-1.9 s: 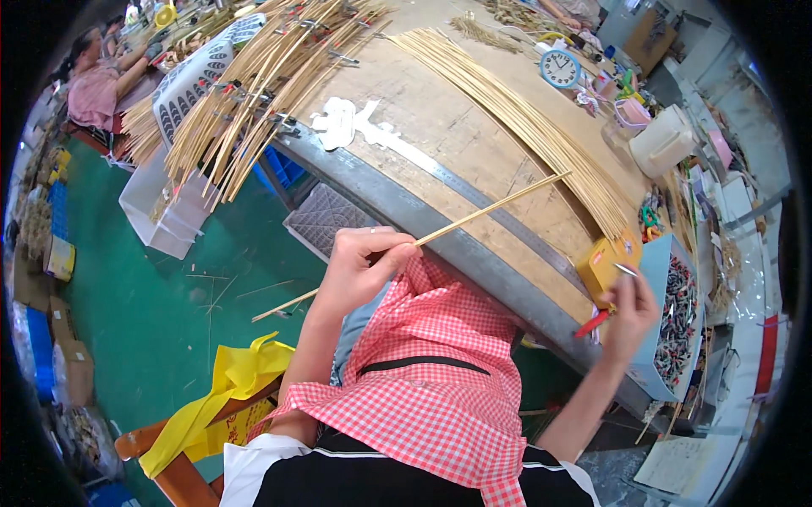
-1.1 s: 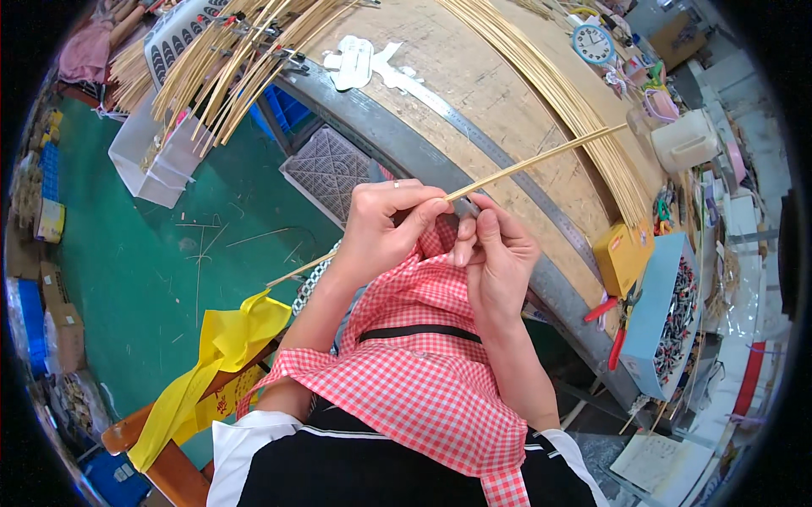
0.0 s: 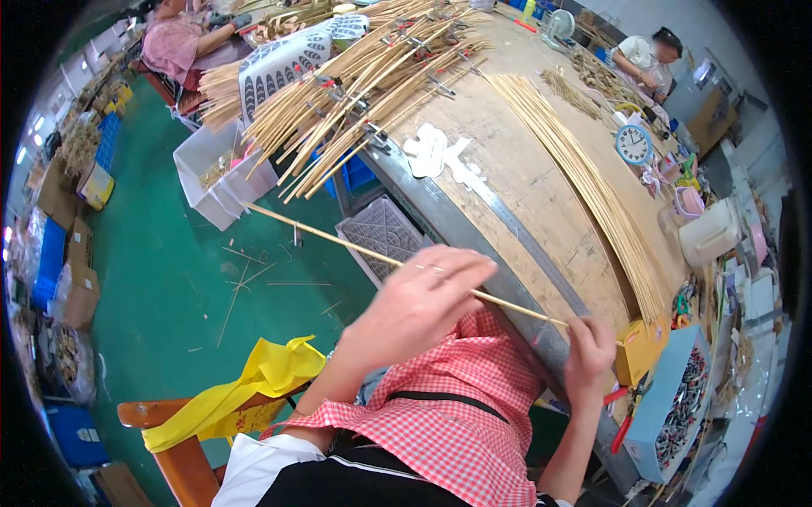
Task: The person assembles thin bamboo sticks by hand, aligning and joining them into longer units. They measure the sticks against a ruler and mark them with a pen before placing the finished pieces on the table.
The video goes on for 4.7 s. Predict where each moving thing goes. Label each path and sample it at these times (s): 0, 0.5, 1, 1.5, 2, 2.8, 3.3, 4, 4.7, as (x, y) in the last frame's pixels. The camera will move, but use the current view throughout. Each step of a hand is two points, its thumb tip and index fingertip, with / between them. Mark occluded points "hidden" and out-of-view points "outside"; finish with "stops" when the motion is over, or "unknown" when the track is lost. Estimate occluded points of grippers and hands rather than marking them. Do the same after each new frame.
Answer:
bamboo stick pair with clips: (438, 278) (427, 238) (306, 55) hidden hidden hidden hidden hidden hidden
small metal clip: (542, 332) (481, 268) hidden hidden hidden hidden hidden hidden hidden
left hand: (471, 302)/(489, 268) (372, 227)/(383, 208) (310, 50)/(310, 44) (465, 110)/(471, 92) (438, 132)/(435, 108) (467, 134)/(457, 110) (456, 131)/(446, 109) (458, 133)/(445, 112) (452, 131)/(450, 118)
right hand: (572, 336)/(574, 325) (632, 305)/(641, 289) (566, 295)/(579, 273) (553, 304)/(565, 280) (603, 344)/(619, 328) (627, 355)/(645, 349) (626, 349)/(642, 345) (625, 352)/(641, 348) (634, 353)/(647, 346)

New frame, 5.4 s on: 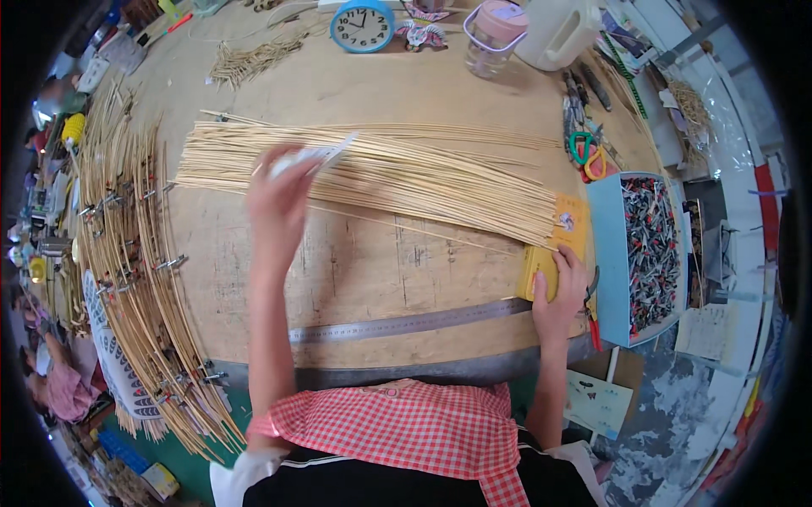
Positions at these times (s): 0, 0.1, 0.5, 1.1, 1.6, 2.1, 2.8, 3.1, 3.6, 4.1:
white paper scraps: (315, 157) (361, 99) (367, 53) stops
bundle of thin bamboo sticks: (374, 175) (374, 175) (373, 174) (360, 147) (352, 147) (309, 158) stops
yellow box: (556, 247) (554, 247) (552, 253) (552, 253) (543, 252) (553, 236) (516, 226) (520, 229) (516, 196) (503, 225)
left hand: (307, 177)/(313, 159) (362, 116)/(365, 93) (339, 125)/(332, 110) (345, 128)/(341, 124) (345, 134)/(332, 117) (267, 271)/(261, 254) (265, 314)/(253, 298) (224, 331)/(204, 318) (268, 312)/(251, 297) (301, 310)/(285, 290)
right hand: (543, 274)/(559, 254) (542, 275)/(559, 255) (463, 265)/(482, 217) (498, 147)/(486, 115) (537, 225)/(552, 188) (544, 246)/(578, 218) (514, 230)/(547, 204) (533, 226)/(561, 207) (541, 230)/(562, 211) (519, 234)/(538, 210)

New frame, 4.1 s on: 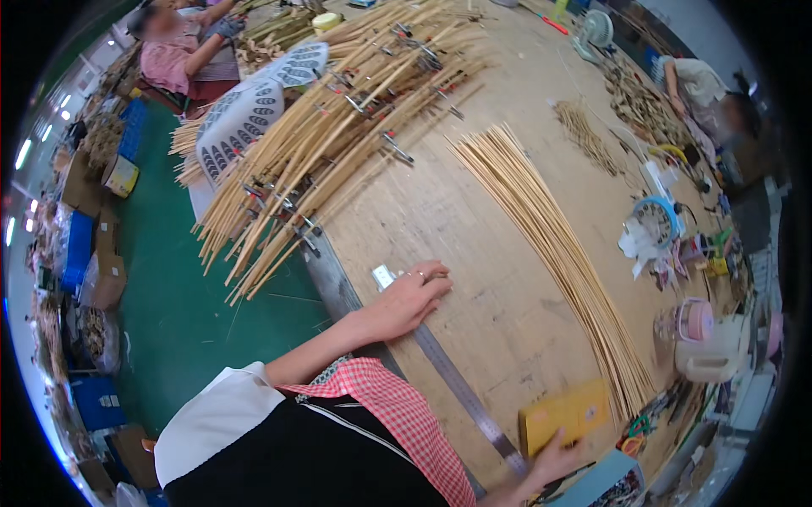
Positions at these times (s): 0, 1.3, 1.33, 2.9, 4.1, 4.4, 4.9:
yellow box: (563, 416) (408, 170) (408, 170) (409, 165) (412, 173) (413, 169) (406, 165)
left hand: (435, 305)/(450, 285) (404, 263)/(417, 239) (408, 267)/(422, 243) (400, 188)/(398, 159) (424, 252)/(439, 229) (389, 205)/(388, 174) (391, 192)/(376, 155)
right hand: (559, 429)/(581, 431) (580, 311)/(583, 303) (581, 310)/(584, 303) (532, 369)/(533, 355) (515, 380)/(522, 359) stops

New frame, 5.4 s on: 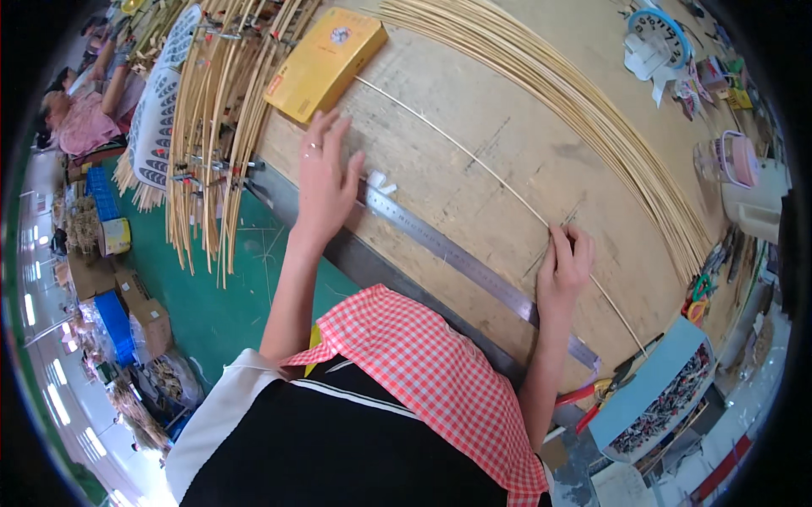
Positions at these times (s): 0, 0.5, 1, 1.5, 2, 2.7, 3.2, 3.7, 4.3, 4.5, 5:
single thin bamboo stick: (523, 203) (546, 226) (541, 154) stops
bamboo stick pair with clips: hidden hidden hidden hidden hidden (227, 90) (166, 107) (209, 92) (478, 166) (495, 184) (511, 229)
black marker pen: (638, 355) (638, 355) (646, 341) (614, 378) (659, 343) (653, 295) (636, 297) (625, 291) (654, 315) (642, 307) (600, 191)
left hand: (356, 155)/(344, 119) (410, 188)/(418, 150) (435, 192)/(456, 162) (491, 237)/(511, 213) (521, 263)/(542, 246) (229, 102)/(222, 95) (163, 122)/(163, 114) (195, 117)/(194, 109) (448, 164)/(458, 152) (478, 185)/(492, 176) (508, 245)/(527, 237)
right hand: (556, 242)/(556, 227) (565, 248)/(573, 234) (631, 352)/(635, 352) (656, 370)/(664, 370) (660, 346)/(661, 349) (650, 307)/(649, 308) (633, 310)/(634, 309) (624, 306)/(626, 303) (640, 316)/(644, 317) (630, 308)/(634, 317) (605, 203)/(611, 198)

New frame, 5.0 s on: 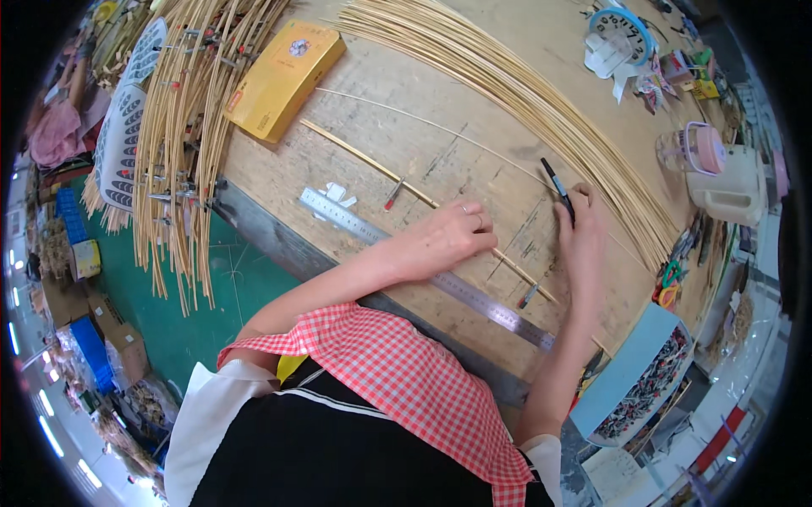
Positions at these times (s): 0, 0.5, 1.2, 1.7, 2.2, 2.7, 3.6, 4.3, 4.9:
single thin bamboo stick: (501, 157) (487, 187) (472, 202) (470, 206) (461, 205) (457, 203) (454, 201) (463, 219) (460, 223)
bamboo stick pair with clips: (472, 234) (458, 220) (454, 215) (455, 217) (449, 210) (449, 205) (447, 204) (461, 220) (462, 224)
black marker pen: (560, 190) (545, 219) (537, 245) (534, 251) (527, 249) (520, 246) (515, 250) (558, 231) (582, 215)
left hand: (470, 250)/(489, 240) (369, 190)/(382, 162) (320, 144)/(327, 127) (326, 142)/(334, 130) (333, 171)/(339, 132) (335, 162)/(336, 123) (334, 160)/(334, 123) (325, 155)/(331, 123) (325, 151)/(332, 120)
right hand: (565, 202)/(571, 196) (552, 230)/(557, 224) (546, 259)/(548, 249) (542, 263)/(544, 252) (540, 264)/(539, 250) (536, 263)/(532, 249) (532, 264)/(530, 252) (545, 245)/(541, 239) (577, 217)/(566, 213)

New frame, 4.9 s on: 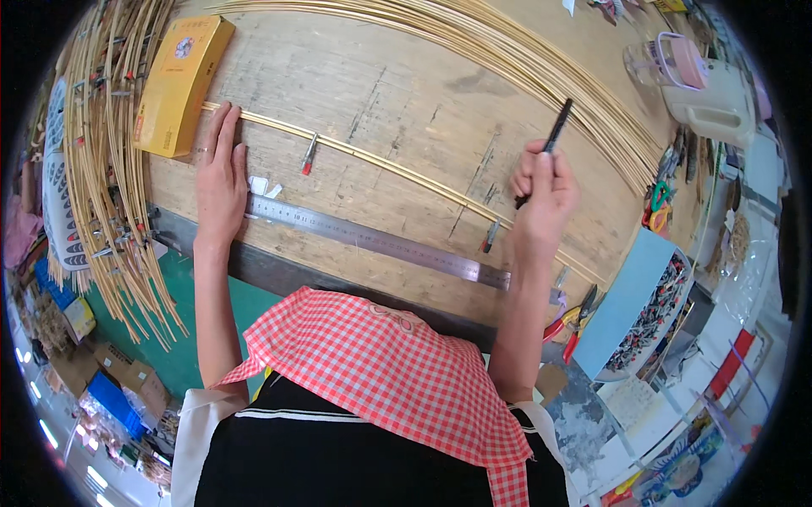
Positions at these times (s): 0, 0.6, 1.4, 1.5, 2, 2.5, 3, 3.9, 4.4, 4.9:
single thin bamboo stick: (412, 174) (414, 174) (410, 172) (406, 169) (393, 165) (389, 166) (390, 166) hidden hidden (409, 181)
bamboo stick pair with clips: (410, 179) (411, 179) (408, 177) (402, 175) (390, 169) (387, 170) (387, 170) hidden hidden (406, 187)
black marker pen: (548, 146) (568, 152) (563, 173) (488, 163) (422, 176) (416, 177) (416, 177) (515, 234) stops
black pen cap: (521, 200) (527, 197) (524, 170) stops
right hand: (543, 149)/(528, 146) (572, 150)/(556, 142) (549, 163)/(545, 152) (476, 152)/(473, 141) (390, 164)/(390, 153) (385, 169)/(386, 154) (385, 168)/(385, 155) (492, 216)/(491, 207) stops

